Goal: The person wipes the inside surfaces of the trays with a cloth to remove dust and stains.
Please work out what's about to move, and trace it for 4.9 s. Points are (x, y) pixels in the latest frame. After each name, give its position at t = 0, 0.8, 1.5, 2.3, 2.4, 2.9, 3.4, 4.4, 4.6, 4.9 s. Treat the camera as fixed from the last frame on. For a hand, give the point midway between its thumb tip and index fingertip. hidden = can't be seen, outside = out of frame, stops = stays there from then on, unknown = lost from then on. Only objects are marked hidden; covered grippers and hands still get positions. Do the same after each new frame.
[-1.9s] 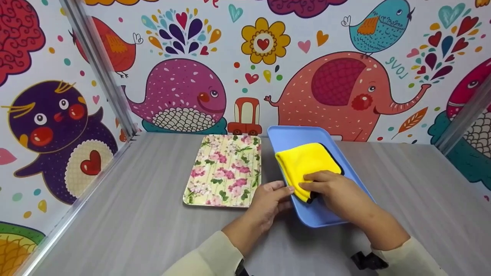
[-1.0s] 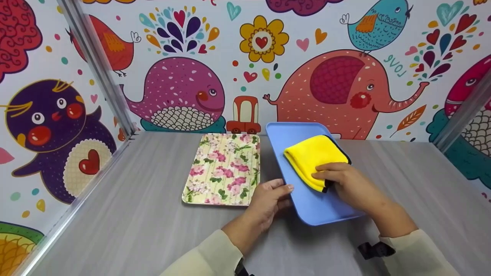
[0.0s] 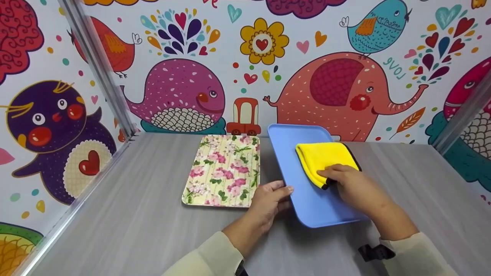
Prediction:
blue plastic tray: (318, 173) (316, 173) (314, 172) (310, 171) (309, 171) (307, 169) stops
folded yellow cloth: (327, 163) (321, 167) (312, 173) (307, 175) (307, 174) (311, 171) (319, 168) (320, 172) (318, 173) (315, 175)
left hand: (294, 188) (292, 188) (290, 187) (289, 186) (289, 186) (287, 184) stops
right hand: (324, 183) (316, 188) (306, 196) (306, 200) (308, 200) (316, 196) (322, 190) (315, 194) (313, 195) (310, 198)

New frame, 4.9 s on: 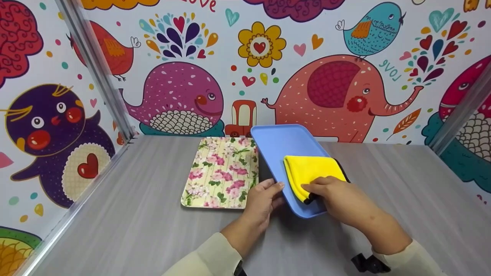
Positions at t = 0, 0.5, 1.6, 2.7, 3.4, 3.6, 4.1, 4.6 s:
folded yellow cloth: (313, 176) (307, 180) (307, 182) (321, 175) (323, 171) (322, 172) (317, 176) (311, 180)
right hand: (309, 198) (305, 205) (311, 209) (326, 198) (328, 192) (328, 193) (319, 198) (308, 203)

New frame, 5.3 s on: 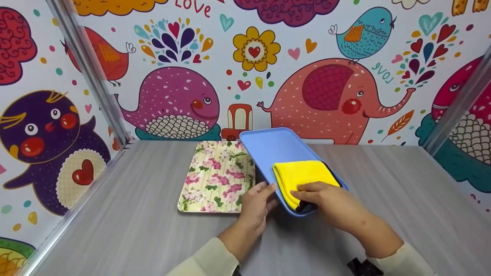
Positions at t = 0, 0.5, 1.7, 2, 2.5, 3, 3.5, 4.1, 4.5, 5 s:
blue plastic tray: (292, 170) (296, 174) (302, 177) (304, 179) (308, 180) (312, 181) (313, 181) (314, 181) (312, 180) (310, 179)
folded yellow cloth: (305, 182) (311, 176) (305, 168) (301, 165) (296, 159) (296, 153) (306, 150) (311, 157) (312, 166) (313, 179)
left hand: (275, 185) (280, 188) (285, 191) (287, 192) (291, 195) (293, 196) (294, 197) (290, 195) (288, 192) (283, 189)
right hand: (302, 204) (310, 197) (300, 187) (296, 184) (292, 178) (293, 171) (305, 166) (310, 175) (312, 184) (316, 196)

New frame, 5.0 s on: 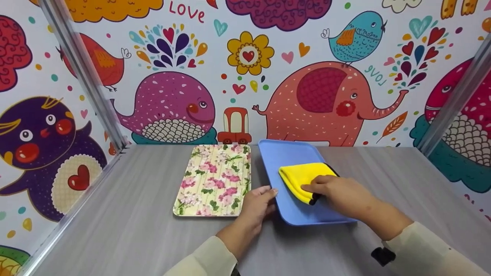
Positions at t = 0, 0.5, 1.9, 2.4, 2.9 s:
folded yellow cloth: (308, 181) (323, 190) (372, 181) (372, 174) hidden
left hand: (278, 192) (275, 189) (261, 190) (262, 187) unknown
right hand: (311, 198) (332, 188) (380, 172) (381, 172) unknown

